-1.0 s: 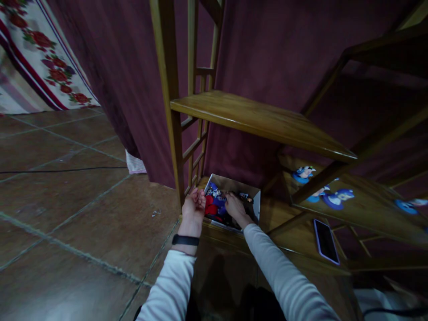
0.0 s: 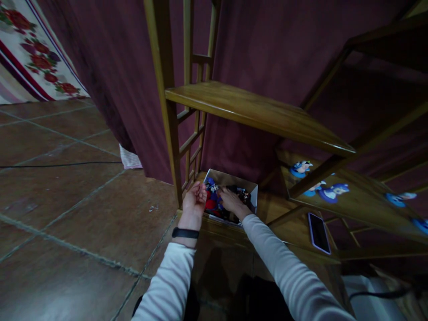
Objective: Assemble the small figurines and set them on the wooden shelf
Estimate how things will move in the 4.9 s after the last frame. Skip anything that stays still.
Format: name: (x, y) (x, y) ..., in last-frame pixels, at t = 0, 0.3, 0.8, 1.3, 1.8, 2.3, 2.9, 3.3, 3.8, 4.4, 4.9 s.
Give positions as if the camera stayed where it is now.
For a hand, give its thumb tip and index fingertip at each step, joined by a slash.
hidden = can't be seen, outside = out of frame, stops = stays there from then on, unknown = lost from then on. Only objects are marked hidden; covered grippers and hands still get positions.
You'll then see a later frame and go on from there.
purple round figurine base: (219, 195) (228, 198) (211, 186) (211, 187) (238, 204) (237, 202) (240, 203) (239, 203) (239, 205) hidden hidden
small white and purple figurine: hidden hidden hidden (231, 195) (251, 209) (251, 201) (246, 204) (244, 202) (244, 203) (241, 206) (241, 204)
left hand: (200, 188)/(199, 183) (213, 193)/(214, 190) (212, 191)/(209, 187) (210, 192)/(207, 187) (237, 206)/(235, 201) (235, 203)/(234, 199) (239, 201)/(238, 200) (241, 200)/(238, 203) (240, 202)/(238, 203) stops
right hand: (222, 201)/(217, 195) (232, 200)/(230, 198) (230, 197)/(226, 193) (229, 197)/(229, 195) (254, 205)/(253, 200) (250, 206)/(252, 196) (247, 205)/(247, 201) (247, 204)/(246, 198) (246, 205)/(244, 199) (243, 208)/(239, 201) (243, 207)/(240, 200)

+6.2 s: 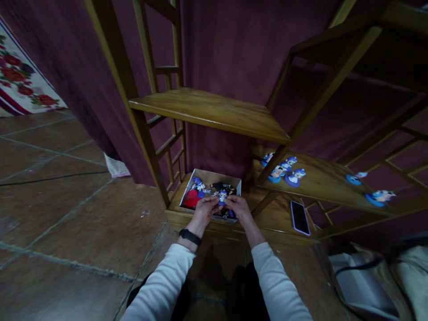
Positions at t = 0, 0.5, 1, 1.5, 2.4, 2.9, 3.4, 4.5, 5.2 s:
purple round figurine base: (221, 202) (220, 205) (221, 221) (232, 264) (238, 271) (240, 268) (237, 266) stops
small white and purple figurine: (222, 195) (220, 199) (221, 214) (232, 252) (239, 260) (247, 265) (241, 257) (237, 255) (236, 255)
left hand: (220, 199)/(218, 198) (218, 203)/(216, 201) (217, 216)/(217, 214) (227, 256)/(227, 255) (235, 267)/(233, 258) (239, 270)/(239, 258) (236, 263)/(234, 257) (232, 255)/(232, 256) (233, 255)/(230, 258)
right hand: (224, 199)/(225, 201) (223, 202)/(224, 203) (227, 215)/(226, 215) (241, 264)/(238, 256) (244, 275)/(241, 260) (245, 276)/(246, 262) (239, 270)/(240, 259) (245, 258)/(239, 257) (244, 256)/(237, 255)

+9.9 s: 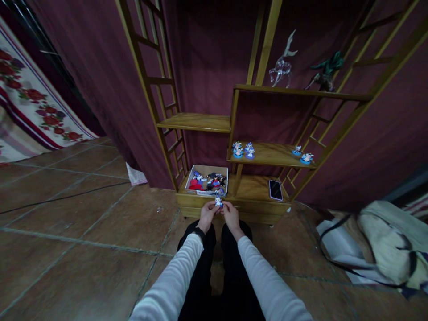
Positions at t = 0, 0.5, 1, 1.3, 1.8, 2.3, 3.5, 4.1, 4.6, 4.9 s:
left hand: (221, 206)/(218, 204) (220, 206)/(218, 204) (220, 206)/(217, 204) (220, 206)/(216, 203) (218, 204)/(215, 205) (220, 207)/(217, 205) (218, 205)/(217, 201) (216, 205)/(216, 201) stops

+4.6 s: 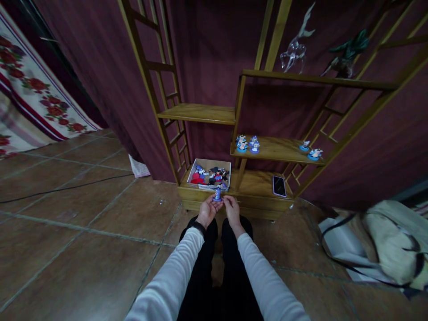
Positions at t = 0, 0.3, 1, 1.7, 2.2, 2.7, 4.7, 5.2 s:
left hand: (214, 198)/(217, 196) (216, 198)/(218, 197) (218, 198)/(218, 196) (223, 204)/(221, 195) (224, 205)/(223, 195) (223, 203)/(221, 195) (227, 206)/(225, 202) (225, 205)/(223, 199)

